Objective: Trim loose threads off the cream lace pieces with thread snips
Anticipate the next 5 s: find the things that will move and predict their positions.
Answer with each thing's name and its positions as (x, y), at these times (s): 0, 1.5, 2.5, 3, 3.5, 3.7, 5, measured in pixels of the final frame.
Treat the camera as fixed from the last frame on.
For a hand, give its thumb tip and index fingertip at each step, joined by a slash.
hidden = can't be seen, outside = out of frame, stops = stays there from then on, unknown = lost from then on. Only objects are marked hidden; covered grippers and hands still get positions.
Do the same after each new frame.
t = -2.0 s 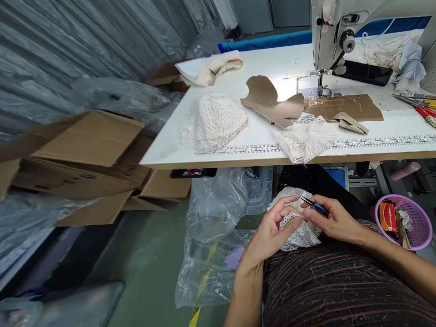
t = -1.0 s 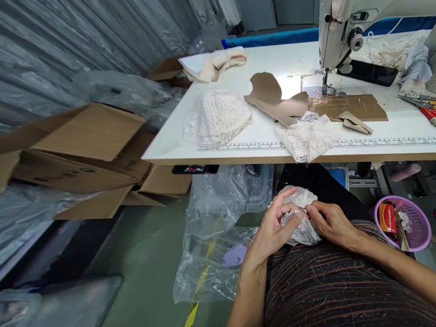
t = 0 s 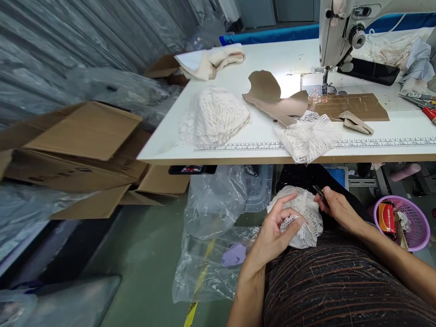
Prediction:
blue thread snips: (320, 192) (322, 204) (385, 145) (417, 115) stops
cream lace piece: (300, 224) (302, 223) (302, 220) (300, 217) (325, 200) (323, 199) (329, 214)
left hand: (306, 220)/(299, 197) (315, 208)/(311, 213) (310, 204)/(306, 209) (304, 196)/(301, 201) (292, 205)/(287, 194) (292, 208)/(289, 197) (282, 134)/(296, 124)
right hand: (316, 190)/(315, 208) (302, 205)/(309, 211) (322, 193)/(323, 208) (334, 189)/(324, 177) (330, 190)/(332, 194) (326, 191)/(330, 195) unknown

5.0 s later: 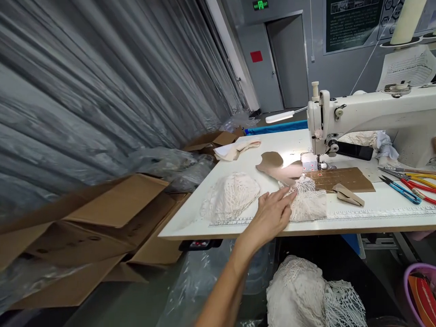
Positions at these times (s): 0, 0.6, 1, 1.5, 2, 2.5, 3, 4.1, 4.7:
cream lace piece: (309, 205) (368, 180) (376, 185) (348, 254) (330, 253) (326, 293) (323, 298) (319, 307) (320, 306)
cream lace piece: hidden (322, 225) (332, 267) (306, 297) (298, 291) (303, 301) (313, 308) (312, 315) (312, 315)
left hand: (288, 208)/(300, 196) (288, 232)/(289, 247) (328, 275)/(312, 280) (310, 279)/(301, 250) (294, 278)/(292, 248) (300, 292)/(300, 256) (316, 286)/(321, 288) (315, 299)/(313, 297) (311, 287)/(305, 282)

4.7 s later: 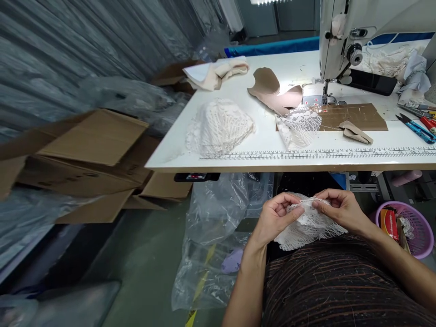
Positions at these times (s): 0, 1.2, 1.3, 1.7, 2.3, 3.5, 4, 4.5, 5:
cream lace piece: (332, 221) (332, 221) (332, 221) (332, 221) (332, 221) (332, 221) (332, 221) (328, 230) (357, 203)
cream lace piece: (310, 223) (309, 221) (310, 221) (310, 220) (311, 221) (377, 116) (370, 128) stops
cream lace piece: (305, 227) (305, 224) (306, 225) (306, 224) (307, 224) (372, 120) (367, 130) stops
cream lace piece: (298, 126) (298, 126) (298, 126) (298, 126) (298, 126) (298, 126) (298, 126) (298, 126) (301, 158)
curved brown fabric scrap: (274, 94) (274, 94) (274, 94) (274, 94) (274, 94) (274, 94) (274, 94) (274, 94) (283, 107)
left hand: (305, 209)/(299, 207) (305, 205)/(291, 189) (305, 205)/(292, 187) (303, 200)/(289, 185) (302, 199)/(291, 186) (307, 218)/(306, 207) unknown
right hand: (309, 204)/(310, 206) (316, 202)/(316, 204) (316, 202)/(316, 204) (314, 199)/(314, 195) (315, 198)/(312, 192) (401, 98)/(395, 98) (394, 160)/(386, 150) (330, 209)/(325, 213) (354, 183)/(347, 190)

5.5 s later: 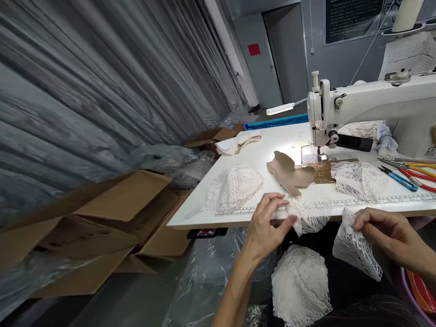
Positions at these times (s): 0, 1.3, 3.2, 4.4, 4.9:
blue thread snips: (400, 178) (381, 170) outside stops
cream lace piece: (356, 245) (315, 192) (315, 189) (346, 317) (334, 303)
cream lace piece: (307, 219) (298, 253) (322, 272) (326, 286) (326, 297)
curved brown fabric scrap: (290, 174) (281, 188) (287, 189) stops
left hand: (297, 217)/(292, 207) (302, 242)/(290, 234) (311, 263)/(310, 243) (343, 299)/(343, 301) (329, 281)/(325, 285)
right hand: (353, 224)/(354, 234) (373, 177)/(374, 183) (325, 176)/(329, 180) (324, 269)/(316, 253) (332, 284)/(331, 277)

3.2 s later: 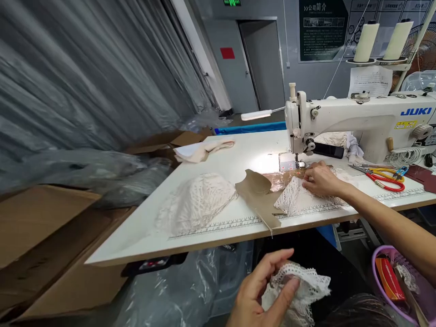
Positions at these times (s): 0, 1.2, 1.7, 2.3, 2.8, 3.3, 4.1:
cream lace piece: (294, 196) outside (316, 316) (310, 307) (305, 306) (305, 300) (309, 292)
cream lace piece: (303, 283) (308, 298) (309, 310) (303, 309) (299, 309) (299, 304) (305, 296)
left hand: (292, 275)/(290, 254) (325, 308)/(325, 310) (311, 291)/(307, 298) (298, 303)/(291, 300) (295, 296)/(285, 300) (294, 293)/(278, 282) (305, 312)/(301, 303)
right hand: (304, 182)/(308, 186) (306, 279)/(297, 264) (313, 295)/(313, 287) (305, 295)/(309, 303) (304, 292)/(309, 291) (301, 292)/(310, 283) (312, 271)/(313, 270)

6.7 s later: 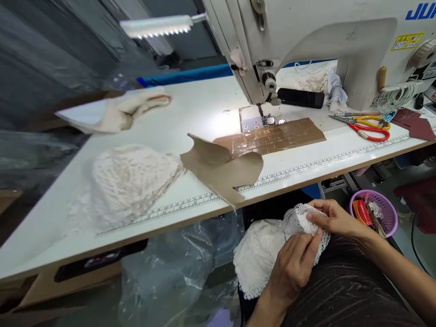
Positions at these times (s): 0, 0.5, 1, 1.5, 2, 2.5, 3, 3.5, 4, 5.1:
cream lace piece: (308, 225) (322, 196) (316, 201) (317, 220) (298, 246) (294, 252) (289, 247) (290, 244) (290, 235) (291, 234)
cream lace piece: (306, 226) (321, 198) (315, 202) (316, 222) (297, 248) (292, 254) (288, 249) (289, 246) (289, 238) (290, 236)
left hand: (307, 245)/(325, 229) (292, 238)/(284, 225) (296, 237)/(285, 226) (342, 252)/(329, 207) (293, 245)/(292, 218) (282, 246)/(283, 241) (278, 250)/(276, 249) (281, 241)/(276, 240) (278, 234)/(268, 225) (279, 235)/(269, 224)
right hand: (303, 216)/(303, 218) (321, 190)/(323, 186) (317, 193)/(317, 192) (319, 217)/(310, 221) (297, 242)/(297, 230) (284, 250)/(291, 241) (287, 244)/(286, 247) (285, 241)/(290, 238) (292, 232)/(292, 215) (292, 232)/(290, 215)

